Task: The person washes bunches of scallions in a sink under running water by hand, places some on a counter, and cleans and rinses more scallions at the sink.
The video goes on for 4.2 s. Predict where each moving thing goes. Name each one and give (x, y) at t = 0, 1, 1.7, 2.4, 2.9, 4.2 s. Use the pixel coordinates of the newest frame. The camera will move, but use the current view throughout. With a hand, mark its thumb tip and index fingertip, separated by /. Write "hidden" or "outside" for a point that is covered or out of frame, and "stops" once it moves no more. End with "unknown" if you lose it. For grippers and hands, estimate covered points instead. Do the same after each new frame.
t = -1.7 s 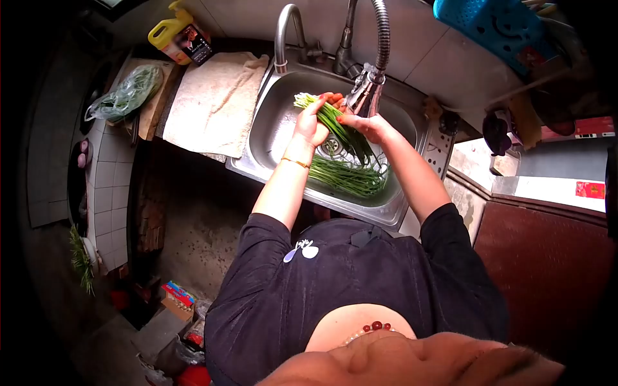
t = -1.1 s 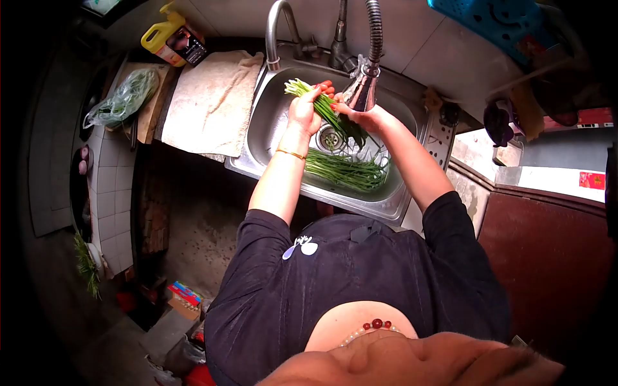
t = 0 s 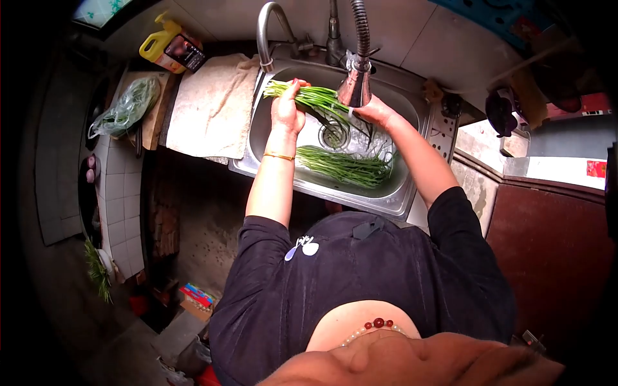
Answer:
trimmed bunch of scallions: (317, 98) (306, 102) (321, 112) (322, 128) (316, 125) (345, 118)
left hand: (296, 81)/(301, 81) (273, 86)/(278, 86) (301, 107)/(309, 103) (307, 126)/(313, 122) (291, 124)/(298, 120) (334, 89)/(339, 88)
right hand: (343, 103)/(340, 97) (376, 115)/(371, 108) (337, 100)/(324, 94) (352, 85)/(342, 91) (358, 83)/(347, 79) (354, 112)/(352, 109)

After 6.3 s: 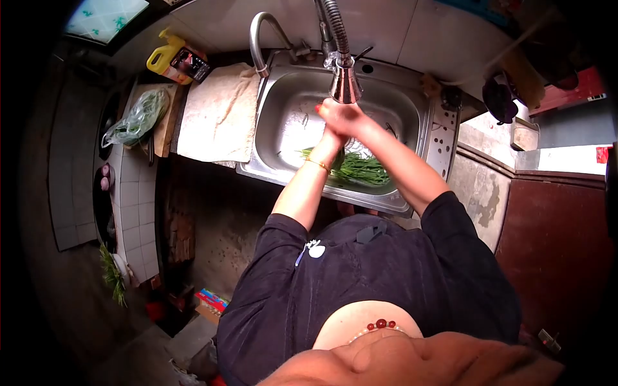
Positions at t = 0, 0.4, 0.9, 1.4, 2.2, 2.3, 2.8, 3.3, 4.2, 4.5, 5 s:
trimmed bunch of scallions: (341, 145) (338, 138) (341, 136) (341, 137) (344, 140) (342, 139) (330, 109) (326, 106) (257, 108) (260, 114) (236, 151)
left hand: (345, 105)/(348, 100) (334, 102)/(338, 110) (334, 102)/(344, 109) (346, 114)/(347, 117) (353, 114)/(355, 118) (349, 110)/(350, 112) (308, 79)/(318, 85) (307, 77)/(315, 84) (213, 89)/(228, 94) (209, 103)/(227, 104) (211, 141)/(221, 143)
right hand: (323, 101)/(326, 102) (345, 91)/(343, 92) (348, 106)/(350, 99) (343, 88)/(343, 92) (340, 90)/(340, 87) (343, 80)/(338, 81) (339, 106)/(334, 103) (329, 108)/(332, 119) (363, 133)/(365, 129) (363, 91)/(365, 84) (361, 65)/(361, 57)

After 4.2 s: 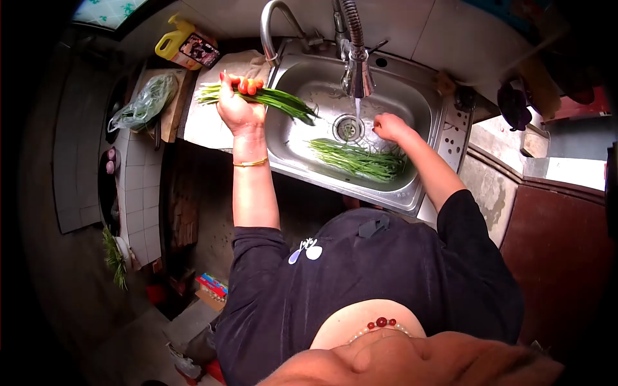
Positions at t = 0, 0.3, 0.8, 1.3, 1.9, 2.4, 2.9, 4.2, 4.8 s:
trimmed bunch of scallions: (266, 97) (267, 104) (244, 137) (289, 132) (191, 217) (231, 328) (234, 336) (120, 257) (120, 256)
left hand: (220, 77)/(235, 83) (216, 91)/(234, 92) (217, 129)/(227, 131) (269, 128)/(274, 129) (154, 257)/(154, 257) (215, 337)/(218, 335) (219, 345)/(223, 344) (113, 272)/(114, 273) (117, 276)/(117, 273)
right hand: (373, 128)/(376, 123) (375, 85)/(378, 78) (374, 58)/(375, 50) (288, 152)/(276, 125) (311, 135)/(308, 126) (289, 152)/(282, 140) (195, 191)/(197, 190) (200, 192)/(200, 190) (190, 195)/(188, 193)

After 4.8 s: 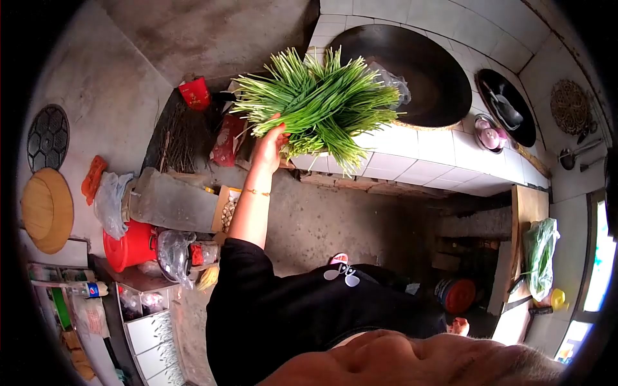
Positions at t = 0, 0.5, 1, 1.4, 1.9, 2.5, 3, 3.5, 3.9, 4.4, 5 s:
left hand: (281, 126)/(283, 118) (280, 130)/(278, 122) (274, 140)/(282, 141) (280, 139)/(282, 135) (279, 151)/(286, 148) (293, 193)/(301, 192) (340, 277)/(339, 280) (460, 338)/(457, 334) (490, 370)/(487, 367) (492, 385)/(489, 383) outside
right hand: (455, 322)/(457, 318) (453, 327)/(454, 324) (451, 331)/(451, 329) (449, 335)/(450, 332) (445, 343)/(445, 340) (438, 354)/(436, 357) outside outside outside outside outside

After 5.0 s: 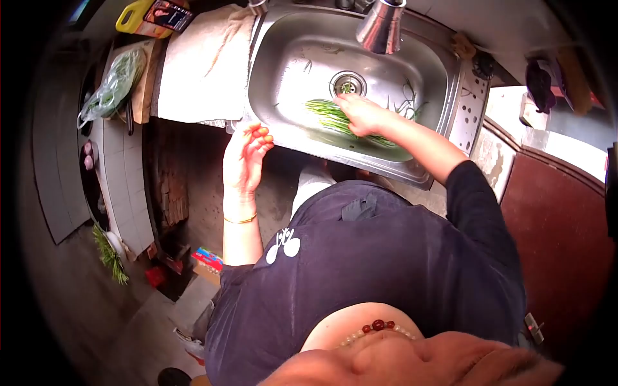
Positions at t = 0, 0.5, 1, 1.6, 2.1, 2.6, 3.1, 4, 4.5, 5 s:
loose bunch of scallions: (355, 124) (354, 135) (351, 131) (338, 117) (326, 108) (327, 108) (321, 102) (326, 107) (322, 110) (313, 115)
left hand: (247, 134)/(258, 123) (236, 131)/(247, 122) (259, 119)/(271, 112) (319, 83)/(317, 79) (306, 83)/(315, 81) (303, 85)/(310, 87) (309, 83)/(311, 81) (307, 85)/(309, 85) (287, 85)/(296, 89) (297, 97)/(296, 87)
right hand: (353, 118)/(339, 98) (340, 135)/(331, 120) (343, 128)/(331, 128) (326, 118)/(315, 99) (327, 100)/(327, 98) (340, 88)/(340, 87) (320, 102)/(325, 92) (327, 91)/(323, 89) (358, 68)/(354, 69) (381, 67)/(379, 67)

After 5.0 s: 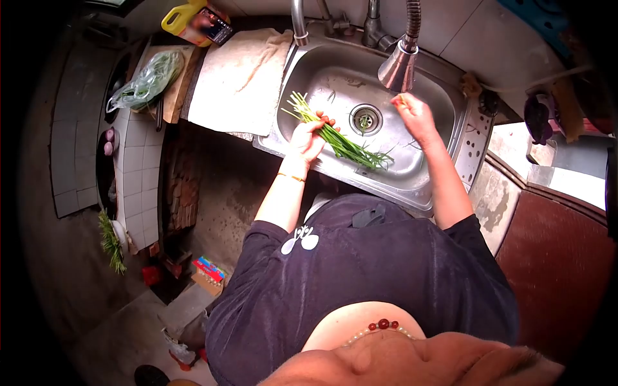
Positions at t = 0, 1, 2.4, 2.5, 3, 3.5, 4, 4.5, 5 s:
loose bunch of scallions: (334, 139) (347, 137) (350, 138) (348, 138) (334, 144) (339, 143) (341, 144) (348, 140) (346, 140)
left hand: (322, 122)/(322, 112) (339, 114)/(345, 108) (343, 115)/(347, 111) (339, 115)/(343, 113) (328, 110)/(330, 107) (344, 111)/(343, 109) (351, 118)/(350, 115) (349, 124)/(351, 116) (340, 118)/(342, 114)
right hand: (396, 102)/(395, 102) (344, 104)/(346, 106) (354, 101)/(349, 105) (359, 97)/(354, 101) (362, 112)/(363, 113) (353, 124)/(350, 124) (349, 121)/(344, 121) (341, 108)/(343, 110) (358, 90)/(357, 92)

